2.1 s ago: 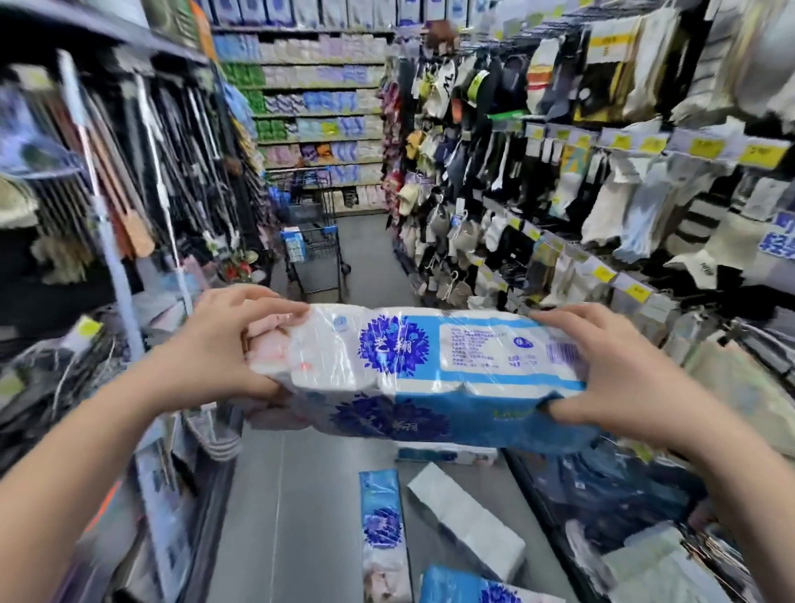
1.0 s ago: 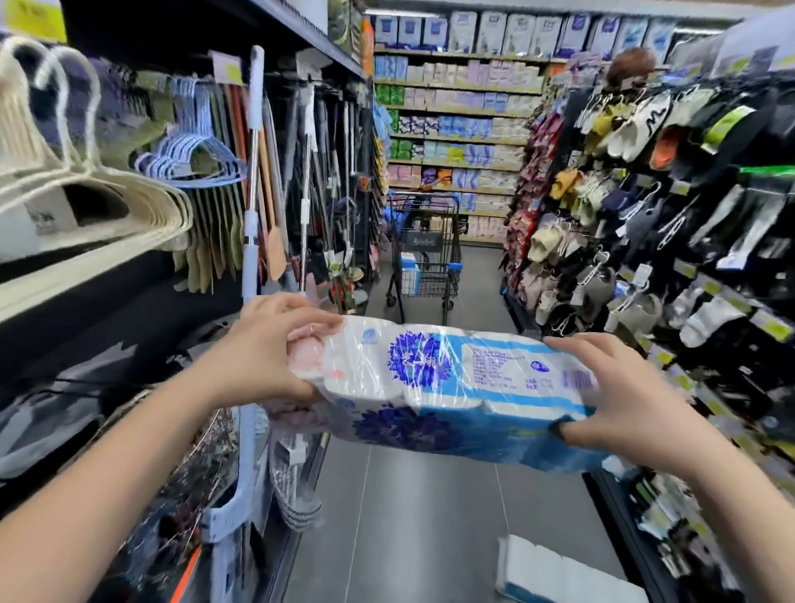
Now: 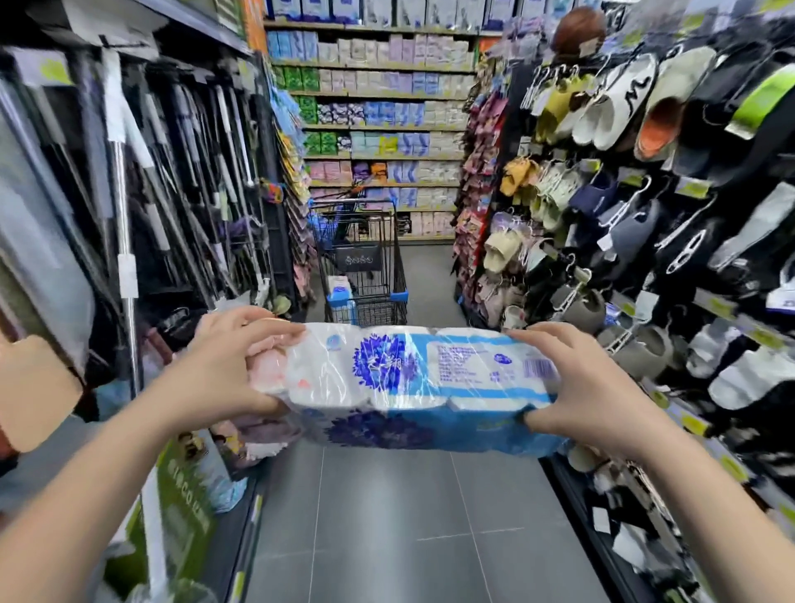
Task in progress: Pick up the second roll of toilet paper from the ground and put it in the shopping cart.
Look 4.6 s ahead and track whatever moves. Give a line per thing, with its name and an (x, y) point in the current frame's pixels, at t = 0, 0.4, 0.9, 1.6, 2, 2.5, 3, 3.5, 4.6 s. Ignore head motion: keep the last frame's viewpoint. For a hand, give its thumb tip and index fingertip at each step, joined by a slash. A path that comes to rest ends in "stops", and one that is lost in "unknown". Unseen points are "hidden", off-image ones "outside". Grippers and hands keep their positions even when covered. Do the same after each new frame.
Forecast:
blue and white toilet paper pack: (410, 385) (395, 296) (419, 259) (455, 216) (429, 207) (393, 199) (367, 205) (365, 210) (364, 267)
left hand: (281, 410)/(306, 333) (318, 307)/(334, 270) (362, 263)/(371, 238) (414, 224)/(415, 203) (395, 219)/(394, 202) (367, 216)/(361, 200) (358, 225)/(340, 215) (368, 232)/(346, 229) (374, 282)/(354, 285)
right hand: (531, 422)/(504, 333) (466, 313)/(460, 271) (473, 268)/(467, 241) (495, 223)/(485, 205) (464, 209)/(453, 193) (422, 198)/(408, 187) (385, 208)/(366, 202) (370, 218)/(349, 218) (370, 265)/(348, 265)

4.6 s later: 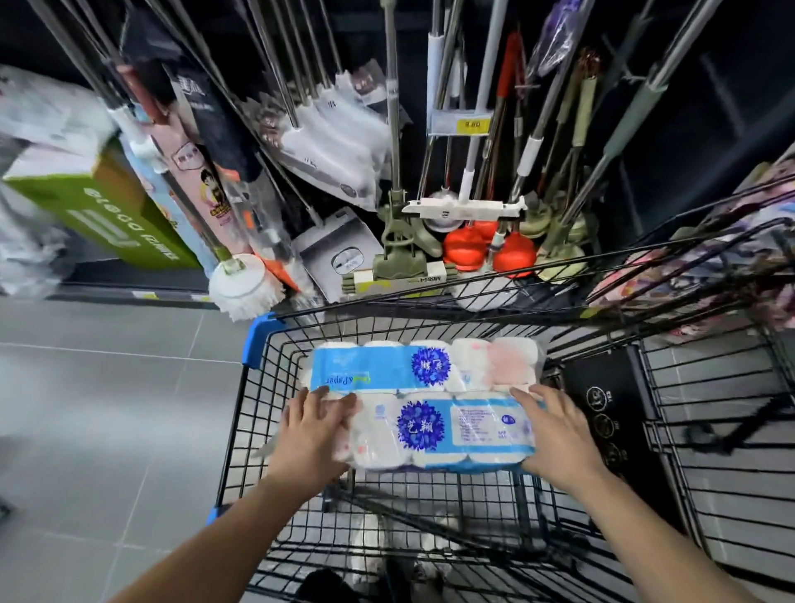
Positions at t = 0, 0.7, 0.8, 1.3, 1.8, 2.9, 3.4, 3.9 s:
blue and white toilet paper pack: (422, 431) (420, 427) (419, 427) (427, 430) (422, 436) (409, 402) (404, 408) (381, 436)
left hand: (363, 461)/(353, 389) (351, 472)/(358, 410) (356, 465)/(360, 406) (355, 458)/(334, 397) (350, 462)/(327, 406) (338, 432)/(329, 396) (342, 430)/(321, 389) (311, 306)/(285, 249)
right hand: (503, 464)/(513, 384) (500, 455)/(507, 383) (500, 455)/(520, 383) (507, 463)/(536, 402) (510, 473)/(539, 415) (501, 437)/(516, 395) (487, 429)/(502, 391) (409, 308)/(420, 247)

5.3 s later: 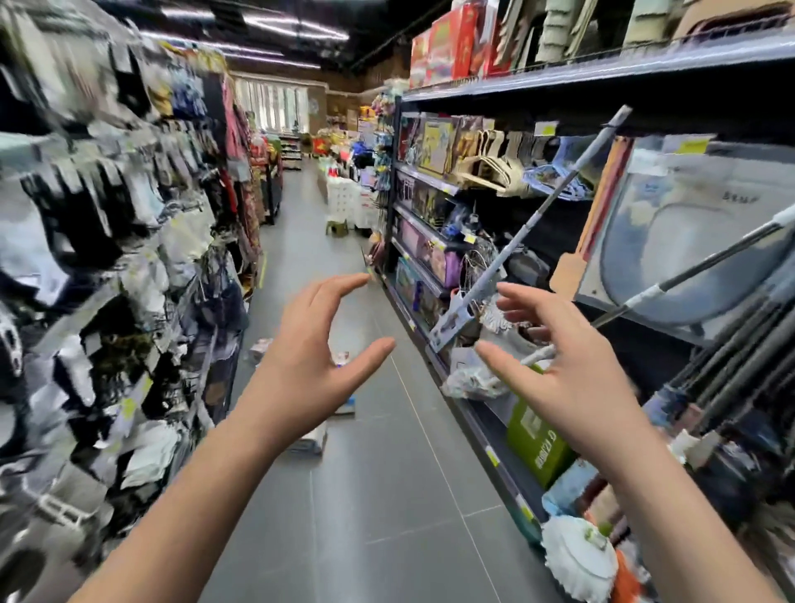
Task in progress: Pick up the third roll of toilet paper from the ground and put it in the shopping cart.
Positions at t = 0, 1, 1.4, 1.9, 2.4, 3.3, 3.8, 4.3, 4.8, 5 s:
left hand: (391, 341)/(370, 279) (341, 210)/(326, 190) (362, 198)/(349, 183) (346, 190)/(335, 180) (335, 185)/(325, 179) (322, 194)/(307, 193) (315, 233)/(300, 239) (330, 312)/(322, 320) (333, 359)/(329, 370) (334, 371)/(329, 384)
right hand: (484, 349)/(497, 291) (370, 218)/(374, 196) (386, 204)/(387, 187) (368, 195)/(368, 184) (352, 189)/(352, 180) (327, 198)/(320, 191) (316, 233)/(306, 229) (327, 296)/(319, 296) (331, 334)/(325, 335) (334, 344)/(329, 344)

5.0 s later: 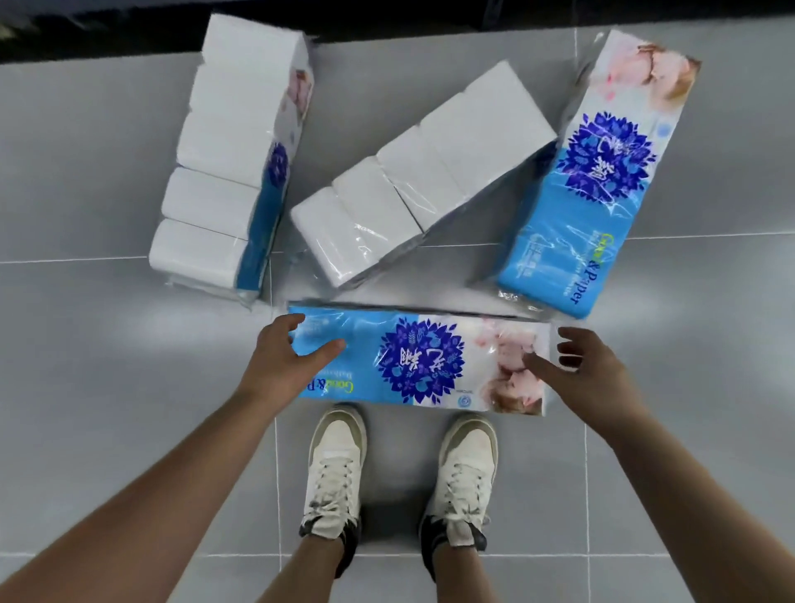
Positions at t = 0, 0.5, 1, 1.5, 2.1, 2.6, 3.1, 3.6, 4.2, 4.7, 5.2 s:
blue and white toilet paper pack: (420, 359) (419, 360) (421, 358) (414, 338) (404, 354) (403, 354) (395, 342) (315, 185) hidden hidden hidden
left hand: (340, 341)/(305, 316) (348, 322)/(314, 315) (338, 322)/(304, 303) (317, 357)/(280, 326) (323, 384)/(282, 295) (318, 383)/(315, 310) (281, 385)/(265, 292) unknown
right hand: (525, 360)/(556, 336) (499, 340)/(539, 335) (497, 349)/(538, 333) (501, 377)/(547, 343) (490, 405)/(526, 318) (490, 399)/(500, 325) (509, 402)/(515, 306) unknown

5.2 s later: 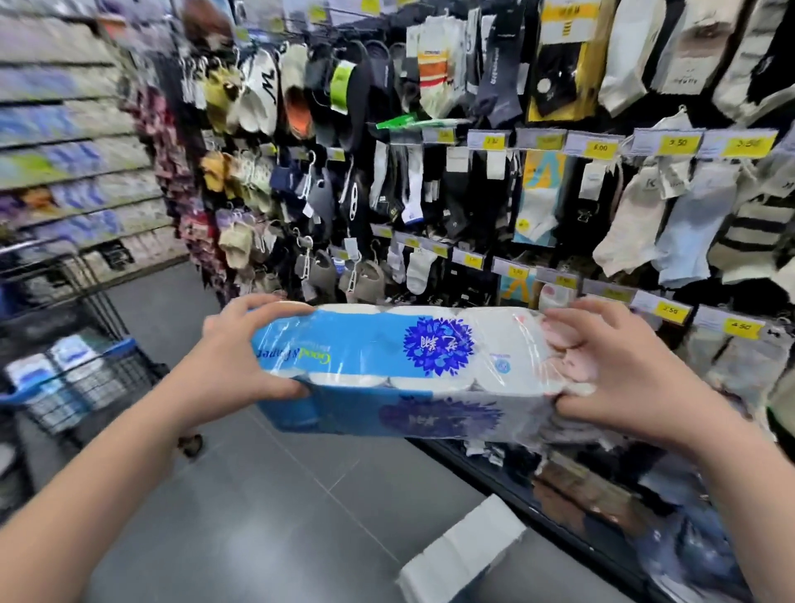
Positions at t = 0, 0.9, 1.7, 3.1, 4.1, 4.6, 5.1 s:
blue and white toilet paper pack: (425, 370) (117, 298) (128, 229) (63, 219) (41, 246) (59, 272) (70, 292)
left hand: (308, 396)/(317, 315) (4, 330)/outside (75, 250)/(57, 214) (38, 242)/(12, 227) (50, 275)/(11, 282) (78, 294)/(47, 299) (92, 305)/(69, 323)
right hand: (560, 411)/(543, 318) (201, 289)/(190, 240) (188, 217)/(176, 193) (106, 211)/(82, 205) (58, 245)/(20, 252) (65, 274)/(36, 288) (75, 288)/(48, 303)

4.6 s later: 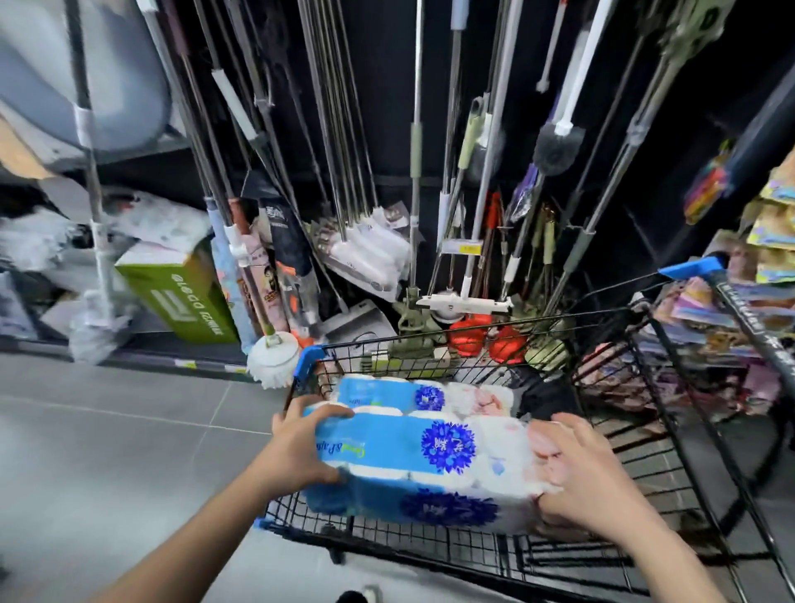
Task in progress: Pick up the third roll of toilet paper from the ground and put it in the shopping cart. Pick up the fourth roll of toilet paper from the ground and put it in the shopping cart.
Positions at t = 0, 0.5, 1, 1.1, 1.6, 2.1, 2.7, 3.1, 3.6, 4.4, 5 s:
blue and white toilet paper pack: (435, 470) (436, 482) (429, 491) (430, 493) (426, 503) (422, 512) (428, 511) (428, 511) hidden hidden hidden
left hand: (344, 477)/(352, 416) (357, 502)/(356, 445) (360, 518)/(357, 455) (361, 519)/(357, 453) (363, 526)/(354, 452) (351, 517)/(351, 454) (372, 412)/(349, 362) (246, 248)/(202, 170) unknown
right hand: (545, 508)/(530, 434) (531, 519)/(512, 449) (509, 533)/(503, 460) (509, 536)/(503, 462) (501, 547)/(498, 484) (489, 534)/(494, 484) (469, 417)/(475, 388) (370, 229)/(375, 168) outside outside outside

